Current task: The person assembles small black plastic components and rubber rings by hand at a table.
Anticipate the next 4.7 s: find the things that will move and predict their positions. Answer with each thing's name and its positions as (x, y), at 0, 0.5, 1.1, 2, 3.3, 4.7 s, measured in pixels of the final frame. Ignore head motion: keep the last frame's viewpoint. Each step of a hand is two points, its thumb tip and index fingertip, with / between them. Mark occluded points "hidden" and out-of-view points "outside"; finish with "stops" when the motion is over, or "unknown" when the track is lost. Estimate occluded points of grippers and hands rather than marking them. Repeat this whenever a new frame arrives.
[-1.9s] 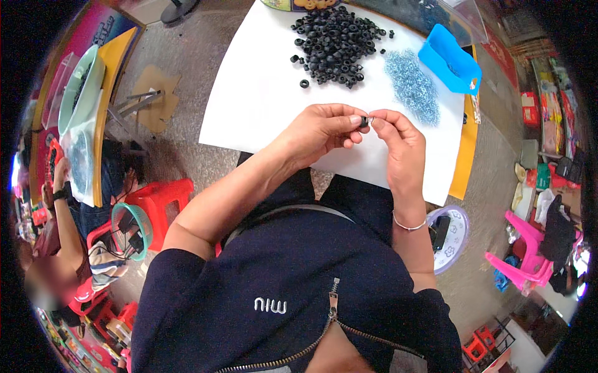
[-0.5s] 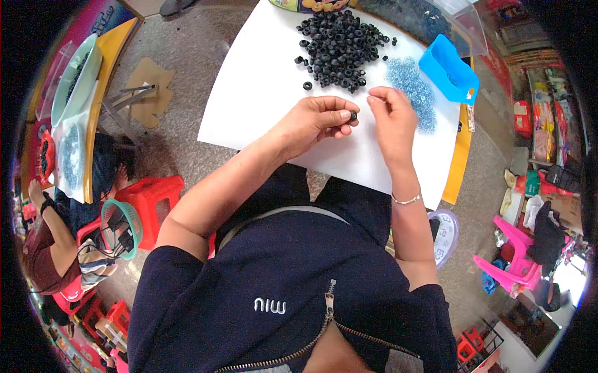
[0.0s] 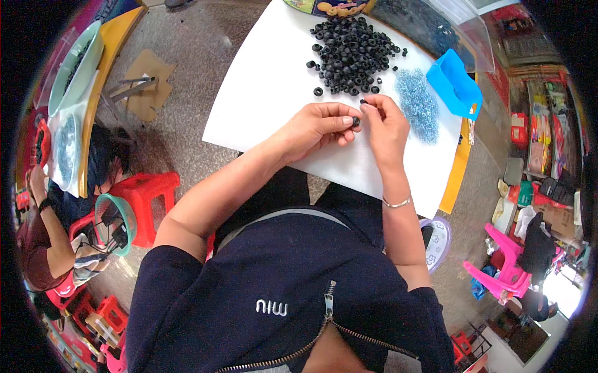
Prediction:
small black plastic insert: (363, 102) (365, 119) hidden hidden hidden hidden
black plastic ring: (375, 90) (375, 90) (375, 90) (375, 90) (375, 90) (363, 120)
left hand: (349, 119)/(359, 118) (349, 116)/(357, 115) (352, 120)/(360, 120) (356, 127)/(360, 134) (355, 116)/(362, 111) (356, 115)/(364, 114)
right hand: (365, 108)/(367, 103) (365, 124)/(365, 116) (367, 128)/(370, 122) (358, 137)/(362, 132) (392, 102)/(393, 93) (379, 131)/(384, 120)

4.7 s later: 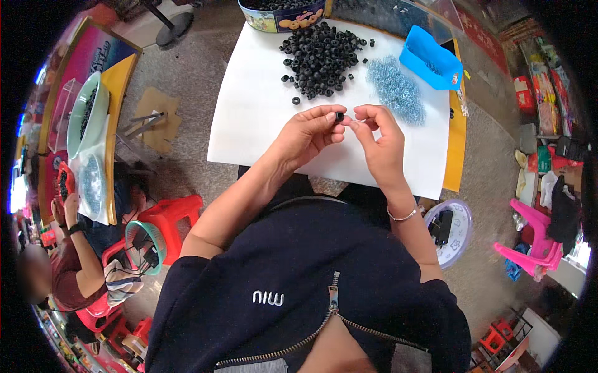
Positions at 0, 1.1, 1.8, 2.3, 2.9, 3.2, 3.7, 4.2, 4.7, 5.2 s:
black plastic ring: (339, 117) (329, 136) (342, 134) (337, 134) (328, 115) (333, 112) (329, 113) (330, 117) (329, 115) (327, 113)
small black plastic insert: (350, 76) (350, 76) (350, 76) (350, 76) (351, 78) (355, 74) (332, 111) hidden hidden hidden
left hand: (333, 114)/(343, 111) (322, 135)/(330, 129) (339, 134)/(345, 131) (337, 135)/(341, 133) (324, 115)/(334, 112) (325, 111)/(336, 107) (324, 111)/(333, 108) (328, 115)/(336, 113) (335, 122)/(343, 124) (323, 105)/(334, 112)
right hand: (355, 123)/(357, 112) (381, 135)/(383, 130) (351, 137)/(353, 134) (346, 136)/(348, 132) (355, 83)/(355, 75) (356, 78)/(355, 72) (339, 115)/(338, 108) (340, 122)/(336, 115) (335, 130)/(340, 125) (343, 127)/(345, 123)

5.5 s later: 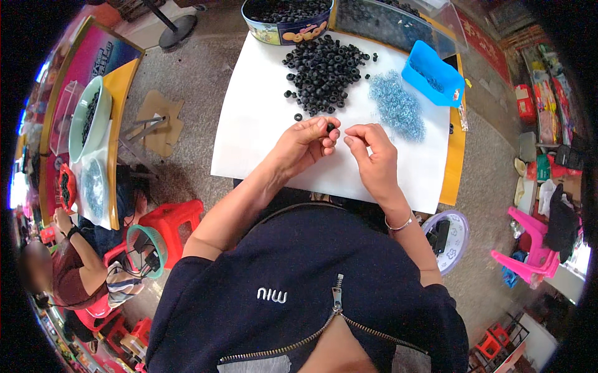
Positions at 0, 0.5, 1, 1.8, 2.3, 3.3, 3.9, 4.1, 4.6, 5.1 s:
black plastic ring: (331, 128) (335, 133) (340, 138) (350, 141) (350, 142) (361, 145) (356, 141) stops
small black plastic insert: hidden hidden (346, 139) (357, 142) hidden hidden hidden hidden hidden (363, 138)
left hand: (323, 117)/(338, 124) (331, 130)/(343, 130) (337, 140)/(342, 132) (344, 138)/(349, 137) (345, 139)/(353, 142) (355, 143)/(372, 144) (348, 133)/(357, 151) (343, 127)/(357, 143) (343, 129)/(356, 143) (347, 135)/(354, 142)
right hand: (348, 140)/(350, 136) (344, 143)/(342, 133) (348, 144)/(350, 139) (359, 145)/(358, 136) (359, 149)/(356, 138) (377, 135)/(361, 121) (366, 134)/(344, 123) (362, 139)/(352, 123) (357, 145)/(356, 132) (367, 143)/(366, 133)

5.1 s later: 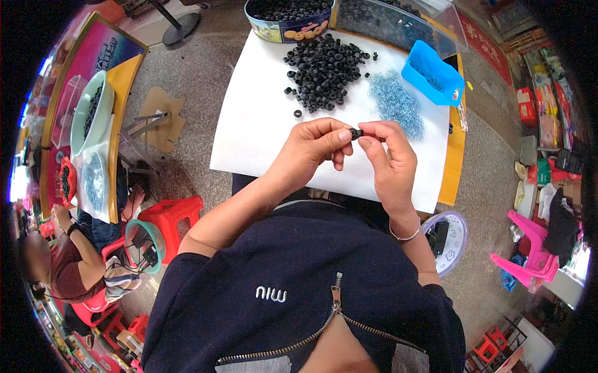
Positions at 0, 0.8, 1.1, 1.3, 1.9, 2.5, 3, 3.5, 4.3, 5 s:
black plastic ring: (353, 134) (352, 133) (353, 137) (352, 139) (351, 134) (348, 133) (345, 132) (350, 134) (356, 137) (397, 139)
left hand: (345, 130)/(353, 138) (352, 139)/(355, 134) (346, 128)/(358, 129) (346, 134)/(358, 137) (345, 131)/(357, 131) (348, 132)/(363, 142) (341, 122)/(357, 128) (343, 124)/(357, 132) (348, 135)/(354, 141) (391, 137)/(393, 137)
right hand: (365, 139)/(364, 129) (356, 138)/(363, 138) (355, 146)/(363, 139) (355, 150)/(361, 142) (357, 139)/(360, 132) (360, 143)/(357, 134) (376, 136)/(371, 128) (351, 142)/(353, 123) (357, 149)/(355, 125) (396, 146)/(399, 136)

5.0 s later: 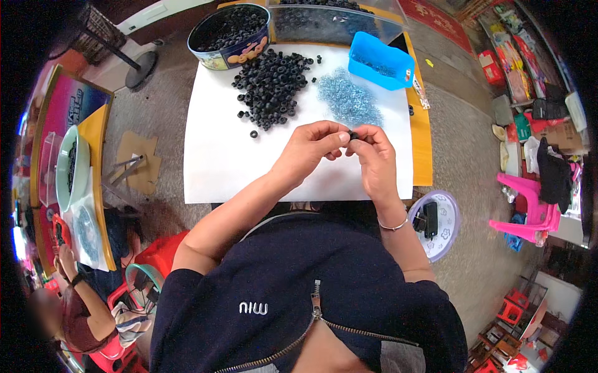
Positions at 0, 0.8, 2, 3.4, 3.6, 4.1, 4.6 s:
black plastic ring: (352, 135) hidden hidden hidden (301, 151) stops
left hand: (345, 135)/(348, 134) (191, 122)/(184, 116) (204, 122)/(194, 123) (304, 145)/(305, 136) (301, 153)/(302, 145) (296, 150)/(298, 146) (296, 148)/(301, 144)
right hand: (353, 142)/(355, 132) (419, 132)/(419, 130) (416, 30)/(411, 25) (313, 138)/(307, 143) (318, 147)/(315, 150) (350, 136)/(354, 133) (352, 139)/(355, 135)

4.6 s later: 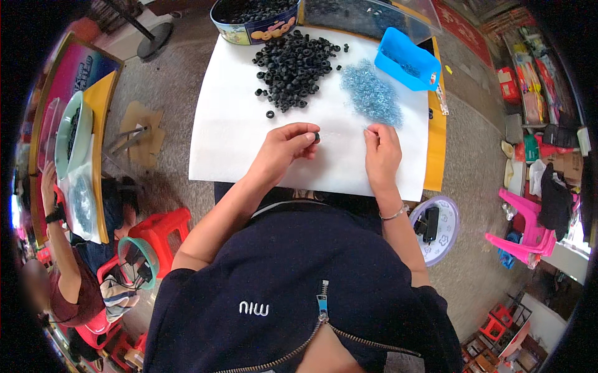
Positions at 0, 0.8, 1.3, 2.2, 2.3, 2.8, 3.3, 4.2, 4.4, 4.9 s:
black plastic ring: (316, 138) (316, 135) (306, 145) (306, 136) (308, 132) (301, 130) (282, 136) (285, 134) (291, 134) (300, 140)
small black plastic insert: hidden hidden hidden hidden hidden hidden (290, 114) (302, 124) (302, 130) (305, 137)
left hand: (312, 134)/(317, 131) (312, 132)/(319, 131) (302, 143)/(311, 142) (301, 132)/(308, 130) (303, 129)/(308, 128) (294, 128)/(303, 126) (275, 135)/(285, 130) (278, 134)/(288, 128) (283, 135)/(294, 129) (292, 136)/(304, 132)
right hand: (369, 133)/(372, 130) (326, 136)/(325, 133) (313, 149)/(315, 145) (356, 129)/(358, 125) (360, 126)/(360, 122) (342, 119)/(343, 113) (300, 116)/(299, 111) (303, 128)/(300, 119) (302, 135)/(300, 125) (311, 139)/(307, 131)

